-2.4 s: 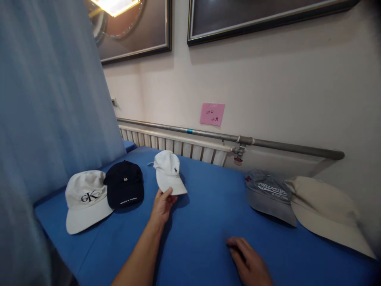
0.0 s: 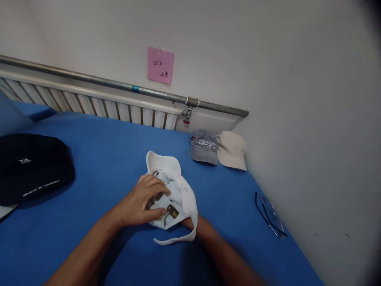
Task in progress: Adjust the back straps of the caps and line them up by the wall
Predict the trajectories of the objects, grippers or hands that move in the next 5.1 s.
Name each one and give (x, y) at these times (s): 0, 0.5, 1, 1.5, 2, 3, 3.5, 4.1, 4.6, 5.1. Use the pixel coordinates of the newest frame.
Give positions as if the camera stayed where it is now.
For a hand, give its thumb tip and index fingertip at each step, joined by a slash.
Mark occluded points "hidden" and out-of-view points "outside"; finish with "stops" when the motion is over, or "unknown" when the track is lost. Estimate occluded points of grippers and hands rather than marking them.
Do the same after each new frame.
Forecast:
white cap with small dark logo and brass buckle: (170, 193) (165, 191) (164, 188) (164, 189) (170, 188) (169, 189) (168, 190) (169, 190) stops
left hand: (167, 211)/(172, 194) (159, 206)/(160, 200) (155, 193)/(149, 194) (153, 197)/(155, 196) (158, 204)/(161, 203) (160, 213)/(161, 214) (161, 215)/(160, 217) (164, 212)/(162, 213) (161, 224)/(165, 212) (167, 222)/(173, 214)

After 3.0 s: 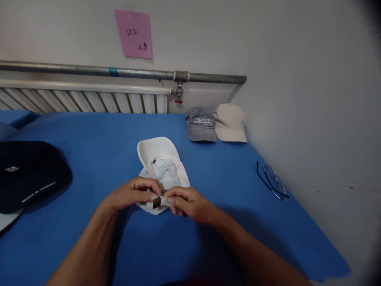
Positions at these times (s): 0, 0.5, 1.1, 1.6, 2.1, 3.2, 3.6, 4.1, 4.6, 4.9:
left hand: (158, 198)/(160, 198) (159, 199)/(160, 201) (162, 196)/(162, 197) (160, 207)/(164, 195) (166, 205)/(170, 196) (152, 200)/(153, 198) (161, 203)/(157, 207) (150, 201)/(148, 208) (150, 192)/(145, 199) (148, 191)/(144, 199)
right hand: (168, 200)/(163, 204) (167, 202)/(162, 204) (166, 199)/(166, 201) (168, 202)/(165, 192) (170, 202)/(161, 178) (173, 200)/(165, 187) (163, 214)/(161, 200) (166, 208)/(167, 200) (170, 203)/(167, 197) (171, 203)/(169, 197)

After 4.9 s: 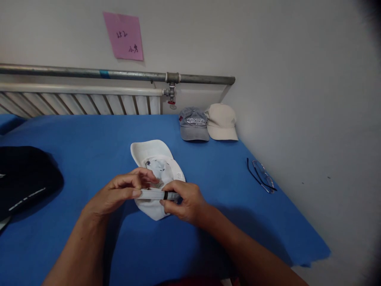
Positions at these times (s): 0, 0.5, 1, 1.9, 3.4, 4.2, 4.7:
white cap with small dark logo and brass buckle: (157, 175) (155, 177) (154, 182) (160, 179) (155, 183) stops
left hand: (140, 190)/(136, 198) (144, 190)/(146, 186) (137, 190)/(141, 184) (151, 196)/(157, 190) (151, 199)/(161, 186) (152, 199)/(156, 196) (152, 204)/(156, 202)
right hand: (164, 201)/(162, 195) (174, 188)/(168, 178) (183, 183)/(175, 180) (189, 175)/(184, 175) (173, 177)/(167, 178) (174, 187)/(162, 180) (164, 203)/(159, 202)

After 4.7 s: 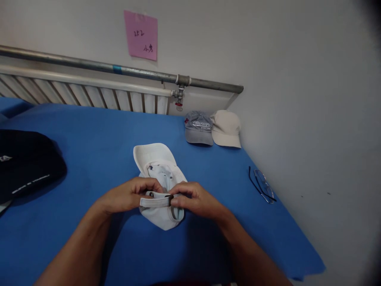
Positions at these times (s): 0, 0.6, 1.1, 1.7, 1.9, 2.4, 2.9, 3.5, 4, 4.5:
left hand: (159, 201)/(162, 200) (158, 237)/(167, 205) (168, 216)/(166, 206) (169, 202)/(162, 205) (167, 201)/(161, 205) (166, 201)/(166, 201) (170, 196)/(163, 201) (169, 192)/(161, 200) (159, 175)/(166, 184) (157, 194)/(167, 185)
right hand: (170, 201)/(165, 200) (170, 197)/(171, 202) (167, 197)/(168, 203) (168, 198)/(166, 201) (168, 197)/(166, 200) (170, 195)/(169, 198) (171, 195)/(170, 197) (171, 191)/(174, 197) (176, 186)/(178, 192) (183, 181)/(182, 184)

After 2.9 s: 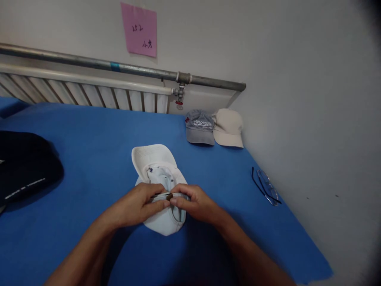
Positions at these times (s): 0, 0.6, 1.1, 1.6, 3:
white cap with small dark logo and brass buckle: (160, 184) (161, 183) (161, 185) (164, 189) (159, 194)
left hand: (171, 201)/(163, 207) (170, 197)/(162, 205) (159, 179)/(166, 188) (157, 199)/(167, 189) (159, 200)/(167, 185)
right hand: (171, 199)/(171, 202) (172, 196)/(175, 202) (177, 190)/(180, 197) (185, 184)/(184, 188) (168, 203)/(170, 205)

